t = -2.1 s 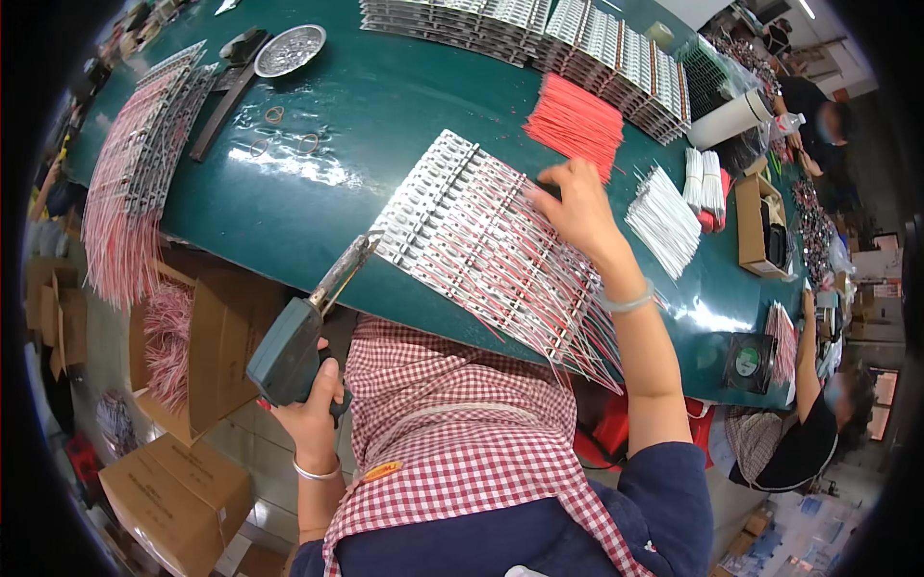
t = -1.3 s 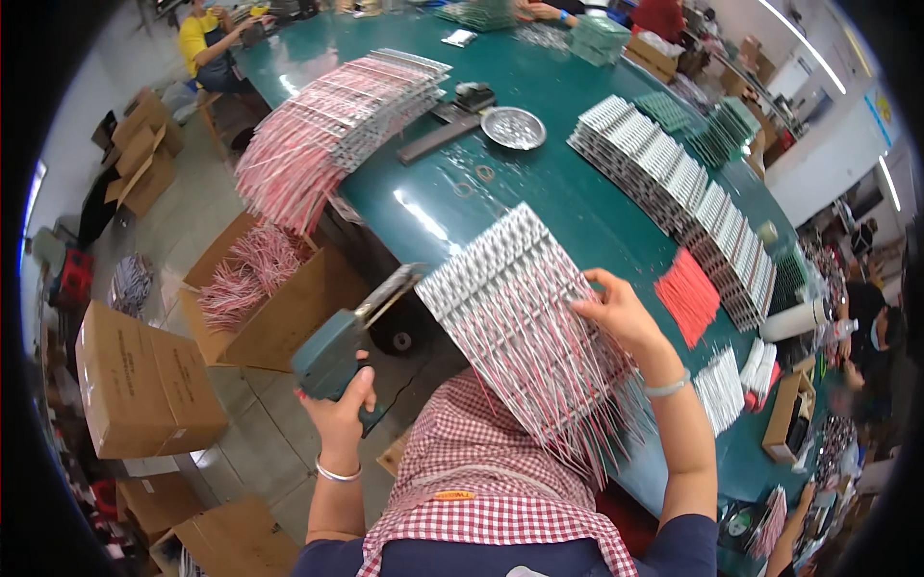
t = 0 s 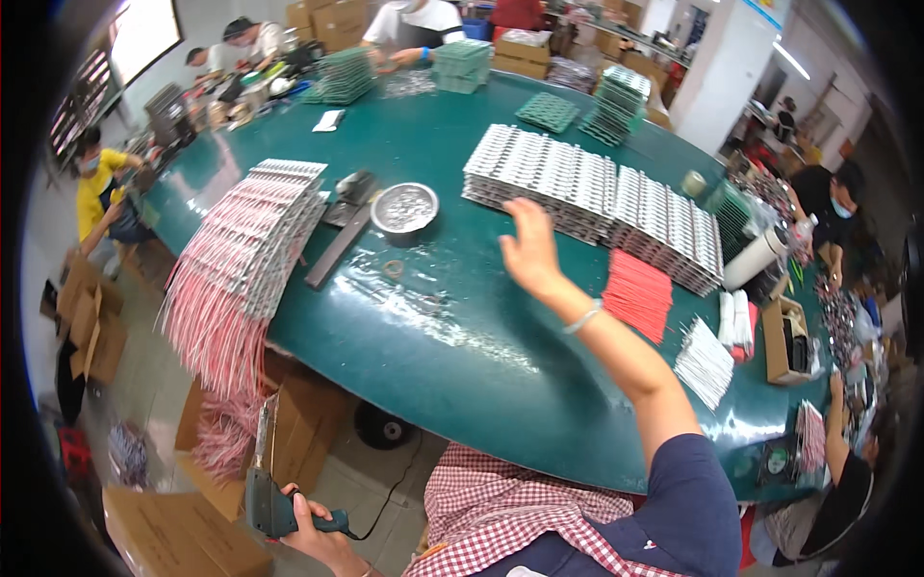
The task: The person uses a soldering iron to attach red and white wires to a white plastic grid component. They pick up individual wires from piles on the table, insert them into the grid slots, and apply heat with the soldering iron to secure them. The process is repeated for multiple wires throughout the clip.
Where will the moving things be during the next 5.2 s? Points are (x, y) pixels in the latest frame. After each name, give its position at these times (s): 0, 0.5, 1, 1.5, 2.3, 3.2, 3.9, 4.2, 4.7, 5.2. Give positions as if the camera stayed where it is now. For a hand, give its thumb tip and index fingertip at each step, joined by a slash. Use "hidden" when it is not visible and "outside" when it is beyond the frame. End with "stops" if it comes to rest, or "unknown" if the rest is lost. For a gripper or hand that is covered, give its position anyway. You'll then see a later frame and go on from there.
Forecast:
dark green soldering gun: (266, 488) (313, 418) (346, 428) (358, 438) (374, 422) (401, 371) (340, 334) (338, 331) (337, 368) (366, 383)
white plastic grid panel: (670, 219) (670, 219) (670, 217) (682, 220) (579, 400) (525, 384) (510, 379) stops
left hand: (294, 496)/(281, 488) (346, 435)/(331, 422) (384, 448)/(366, 430) (395, 459)/(382, 444) (394, 447)/(404, 433) (417, 395)/(404, 377) (353, 350)/(361, 346) (352, 345)/(360, 342) (356, 391)/(351, 378) (394, 412)/(380, 389)
right hand: (505, 237)/(509, 203) (661, 268)/(670, 233) (667, 259)/(666, 230) (688, 237)/(682, 222) (580, 440)/(573, 415) (534, 454)/(548, 406) (673, 383)/(686, 355) (658, 356)/(665, 335) (619, 302)/(621, 298) (627, 294)/(624, 291)

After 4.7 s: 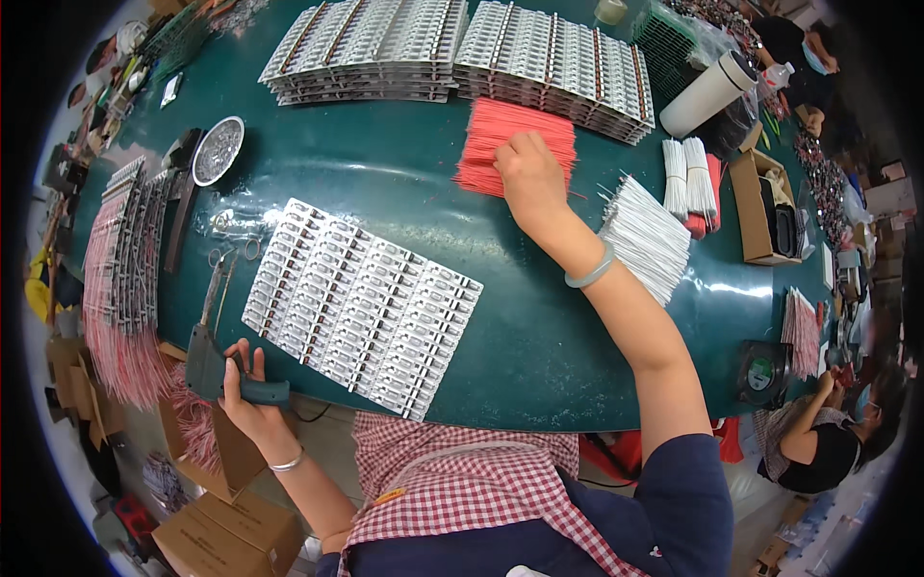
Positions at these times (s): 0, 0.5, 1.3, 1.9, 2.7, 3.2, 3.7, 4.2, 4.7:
dark green soldering gun: (205, 346) (215, 361) (245, 377) (369, 361) (421, 359) (398, 371) (396, 375) (415, 373) (396, 384)
small bunch of red wires: hidden (507, 153) (523, 221) (524, 301) (526, 304) (527, 304) (525, 313) stops
left hand: (227, 362)/(224, 348) (247, 380)/(233, 359) (283, 413)/(263, 371) (397, 403)/(376, 368) (433, 393)/(422, 378) (421, 404)/(411, 392) (419, 409)/(406, 395) (426, 405)/(415, 392) (415, 414)/(403, 399)
right hand: (503, 166)/(502, 160) (509, 154)/(502, 151) (532, 249)/(517, 242) (511, 300)/(502, 287) (513, 311)/(503, 290) (513, 311)/(501, 290) (508, 318)/(499, 299) stops

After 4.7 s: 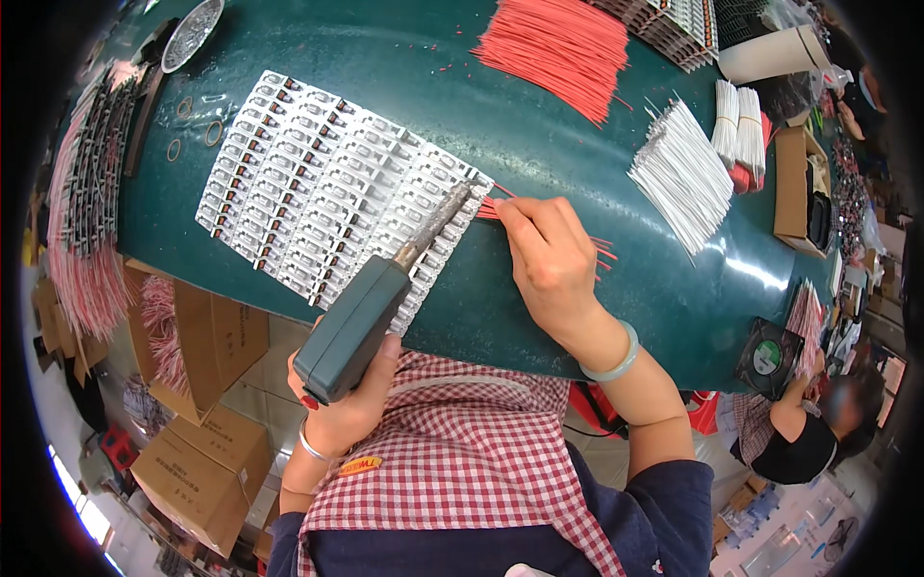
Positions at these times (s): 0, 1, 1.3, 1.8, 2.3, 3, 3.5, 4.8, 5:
dark green soldering gun: (368, 300) (385, 301) (383, 302) (365, 311) (369, 316) (364, 319) (363, 329) (356, 342) (364, 343)
small bunch of red wires: (537, 226) (530, 236) (531, 237) (531, 237) (525, 247) (524, 246) (520, 258) (510, 272) (510, 272)
left hand: (389, 340)/(375, 320) (397, 339)/(385, 319) (396, 340)/(384, 320) (388, 348)/(372, 326) (386, 352)/(372, 330) (383, 354)/(369, 336) (380, 361)/(366, 339) (375, 375)/(359, 349) (378, 374)/(364, 354)
right hand: (513, 230)/(507, 205) (504, 245)/(498, 218) (505, 245)/(497, 218) (505, 240)/(498, 218) (501, 255)/(493, 231) (499, 254)/(491, 230) (496, 261)/(488, 240) (487, 275)/(478, 255) (485, 275)/(476, 253)

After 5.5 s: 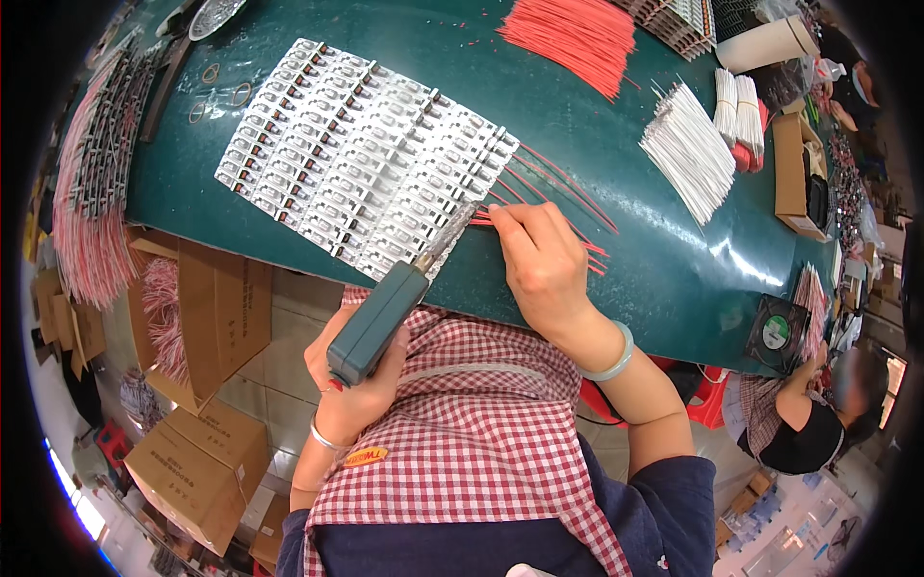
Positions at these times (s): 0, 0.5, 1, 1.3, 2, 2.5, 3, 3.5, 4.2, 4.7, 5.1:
dark green soldering gun: (390, 300) (381, 303) (388, 299) (369, 306) (372, 313) (384, 313) (367, 321) (373, 324) (369, 328) (377, 323) (357, 331)
small bunch of red wires: (534, 232) (534, 233) (534, 233) (533, 232) (524, 243) (524, 242) (523, 242) (520, 253) stops
left hand: (400, 333)/(387, 315) (394, 336)/(380, 314) (400, 331)/(389, 314) (390, 338)/(375, 314) (390, 346)/(372, 319) (395, 345)/(384, 327) (386, 351)/(368, 327) (387, 358)/(371, 334) (385, 357)/(372, 340) (389, 356)/(377, 338) (380, 362)/(366, 342)
right hand: (508, 237)/(501, 209) (506, 234)/(501, 209) (506, 234)/(501, 211) (506, 233)/(501, 210) (499, 247)/(491, 224) (499, 248)/(491, 223) (497, 243)/(491, 223) (490, 251)/(487, 234) stops

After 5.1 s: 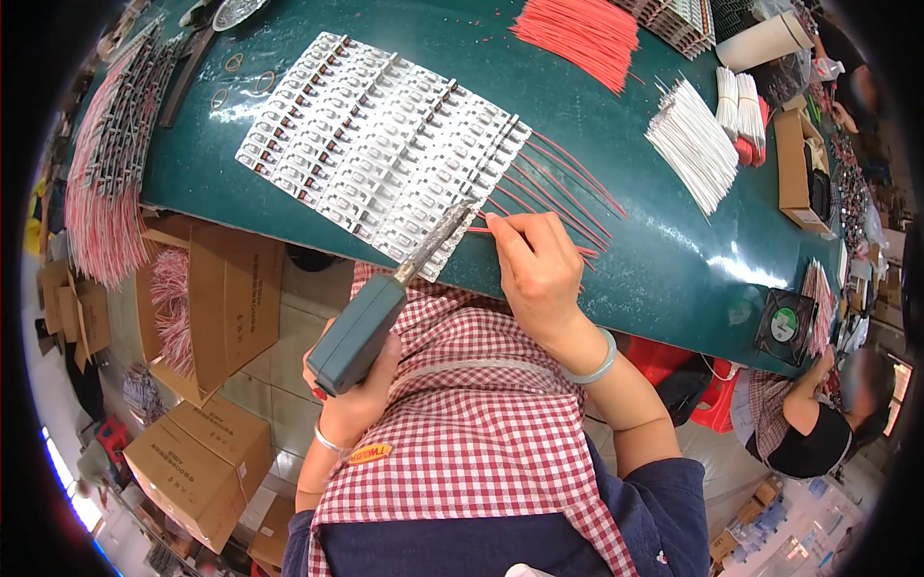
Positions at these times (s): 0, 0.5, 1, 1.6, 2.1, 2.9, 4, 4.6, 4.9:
dark green soldering gun: (370, 312) (366, 315) (387, 318) (368, 327) (387, 318) (234, 221) (219, 220) (369, 330) (397, 325)
left hand: (392, 343)/(378, 323) (389, 349)/(374, 327) (398, 350)/(387, 330) (388, 354)/(374, 334) (399, 349)/(391, 333) (279, 251)/(254, 226) (259, 249)/(264, 220) (397, 357)/(382, 335) (411, 350)/(399, 328)

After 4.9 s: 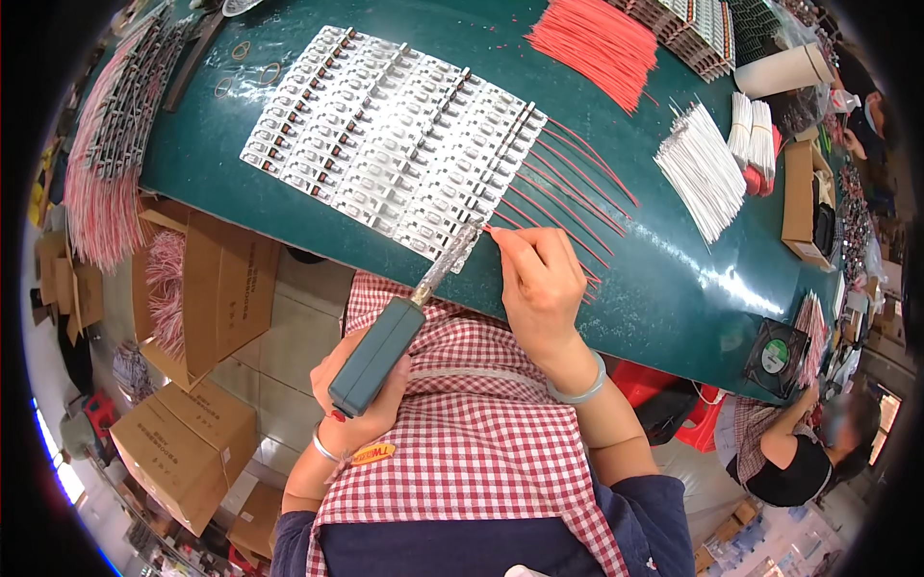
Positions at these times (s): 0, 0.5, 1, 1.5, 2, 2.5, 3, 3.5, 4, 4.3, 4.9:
dark green soldering gun: (388, 333) (395, 326) (377, 336) (382, 339) (390, 339) (381, 346) (381, 352) (378, 354) (355, 349) (361, 345) (347, 352)
small bunch of red wires: (539, 255) (538, 255) (539, 255) (535, 261) (534, 262) (535, 260) (529, 272) (527, 272) (531, 266) stops
single red wire: hidden hidden hidden hidden hidden hidden hidden hidden hidden (586, 62) (567, 184)
left hand: (401, 358)/(390, 336) (404, 352)/(394, 338) (393, 363)/(383, 343) (397, 365)/(386, 345) (401, 361)/(391, 349) (395, 366)/(386, 352) (396, 371)/(386, 354) (392, 372)/(383, 356) (379, 368)/(366, 351) (383, 364)/(372, 348) (382, 379)/(367, 355)
right hand: (505, 246)/(500, 232) (505, 247)/(503, 231) (506, 246)/(503, 232) (498, 256)/(498, 243) (499, 255)/(495, 242) (499, 254)/(495, 241) (497, 260)/(494, 253) (496, 261)/(490, 251) (579, 132)/(580, 128) (559, 53)/(562, 49) (543, 184)/(539, 171)

